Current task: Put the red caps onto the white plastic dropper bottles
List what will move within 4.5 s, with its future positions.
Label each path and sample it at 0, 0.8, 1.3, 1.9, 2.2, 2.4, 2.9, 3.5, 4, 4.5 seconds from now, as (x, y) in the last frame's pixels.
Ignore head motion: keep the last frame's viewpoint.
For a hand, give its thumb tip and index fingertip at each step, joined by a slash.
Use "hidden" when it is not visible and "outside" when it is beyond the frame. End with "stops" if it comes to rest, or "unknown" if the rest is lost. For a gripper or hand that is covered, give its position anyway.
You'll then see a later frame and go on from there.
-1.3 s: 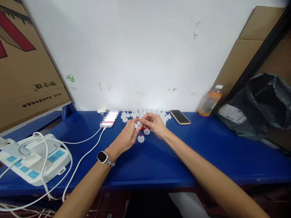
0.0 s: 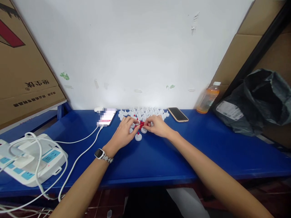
white plastic dropper top: (144, 130) (149, 130) (151, 132) (151, 132) (151, 132) (151, 132) (151, 132) (151, 132) (151, 132) hidden
white plastic dropper top: hidden hidden (137, 122) (132, 122) (133, 124) (134, 125) (136, 127) (136, 127) (138, 130) (137, 129)
small red cap: hidden hidden hidden hidden hidden (144, 118) (138, 122) (139, 122) (140, 124) (140, 124)
left hand: (139, 127)/(140, 125) (144, 130)/(141, 129) (136, 120)/(136, 121) (136, 120)/(135, 124) (139, 124)/(136, 125) (140, 125)/(137, 126) (141, 129)/(140, 128) stops
right hand: (143, 127)/(145, 129) (149, 129)/(149, 130) (148, 126)/(148, 125) (146, 127)/(149, 128) (147, 126)/(148, 128) (144, 119)/(146, 121) (139, 122)/(142, 123) (139, 120)/(141, 122) (139, 122)/(143, 125) (140, 123)/(144, 124)

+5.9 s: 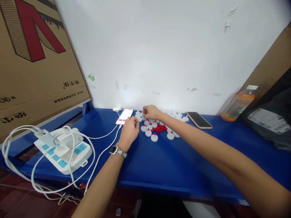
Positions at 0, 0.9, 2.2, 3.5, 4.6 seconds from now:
white plastic dropper top: hidden (151, 122) (156, 125) (173, 131) hidden
left hand: (138, 122)/(138, 123) (153, 124)/(153, 121) (159, 127)/(159, 126) (150, 124)/(149, 124) (138, 122)/(137, 121)
right hand: (145, 115)/(144, 114) (159, 128)/(160, 128) (161, 119)/(163, 125) (168, 132)/(169, 134) (137, 111)/(139, 113)

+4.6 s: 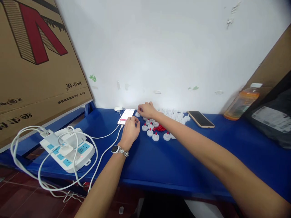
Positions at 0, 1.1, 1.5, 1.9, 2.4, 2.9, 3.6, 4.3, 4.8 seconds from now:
white plastic dropper top: (138, 114) (158, 124) (159, 125) (161, 123) (159, 122) (160, 122) (160, 121) (146, 111) (144, 110)
small red cap: hidden hidden (160, 125) (161, 119) (161, 119) (161, 116) hidden hidden (144, 107)
left hand: (139, 122)/(139, 121) (158, 127)/(157, 122) (159, 128)/(158, 124) (160, 128)/(159, 122) (159, 126)/(159, 117) (158, 122)/(159, 116) (161, 126)/(159, 114) (147, 125)/(148, 127) (147, 125)/(148, 127)
right hand: (138, 111)/(140, 112) (162, 127)/(164, 129) (161, 126)/(162, 128) (161, 117)/(163, 120) (161, 118)/(164, 123) (162, 115)/(165, 125) (160, 114)/(165, 120) (146, 109)/(145, 109) (145, 109)/(144, 109)

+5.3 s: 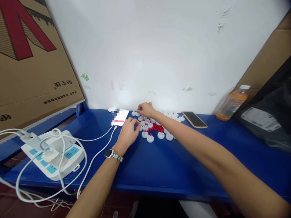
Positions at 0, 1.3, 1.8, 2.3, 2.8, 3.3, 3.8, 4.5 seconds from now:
white plastic dropper top: (138, 114) (149, 124) (147, 123) (146, 124) (149, 124) (149, 123) (152, 125) (148, 113)
left hand: (140, 124)/(141, 125) (152, 127)/(151, 120) (150, 126)/(149, 120) (150, 126)/(148, 121) (152, 127)/(151, 122) (151, 126)/(150, 120) (154, 129)/(154, 122) (139, 123)/(138, 121)
right hand: (137, 111)/(139, 112) (159, 117)/(160, 124) (157, 123)/(160, 125) (153, 130)/(154, 131) (156, 119)/(157, 121) (154, 118)/(155, 123) (157, 118)/(156, 129) (148, 108)/(149, 112)

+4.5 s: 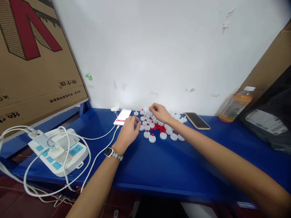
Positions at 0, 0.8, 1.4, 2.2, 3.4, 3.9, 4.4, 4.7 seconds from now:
white plastic dropper top: (136, 113) (136, 113) (148, 123) (145, 124) (155, 126) (153, 124) (146, 108) (142, 109)
left hand: (141, 123)/(141, 121) (140, 127)/(140, 127) (150, 126)/(150, 120) (147, 126)/(146, 122) (156, 129)/(156, 128) (154, 124)/(155, 126) (147, 122)/(146, 122) (149, 123)/(148, 125)
right hand: (150, 108)/(151, 112) (136, 111)/(137, 111) (153, 118)/(153, 125) (150, 129)/(151, 131) (159, 123)/(163, 124) (157, 124)/(163, 126) (146, 102)/(144, 102) (142, 106)/(140, 106)

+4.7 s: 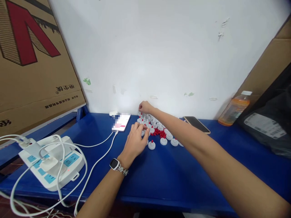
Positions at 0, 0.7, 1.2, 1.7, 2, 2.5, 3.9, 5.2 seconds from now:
white plastic dropper top: hidden hidden hidden (150, 114) (151, 129) (151, 129) (158, 131) (148, 114)
left hand: (149, 129)/(148, 131) (150, 129)/(149, 131) (150, 129)/(149, 131) (149, 128)/(149, 123) (154, 132)/(152, 124) (153, 133)/(152, 126) (159, 136)/(160, 126) (151, 133)/(151, 132)
right hand: (141, 110)/(140, 111) (147, 109)/(147, 110) (149, 111)/(151, 110) (149, 110)/(151, 111) (155, 123)/(154, 127) (156, 134)/(157, 135) (161, 126)/(163, 134) (147, 113)/(149, 113)

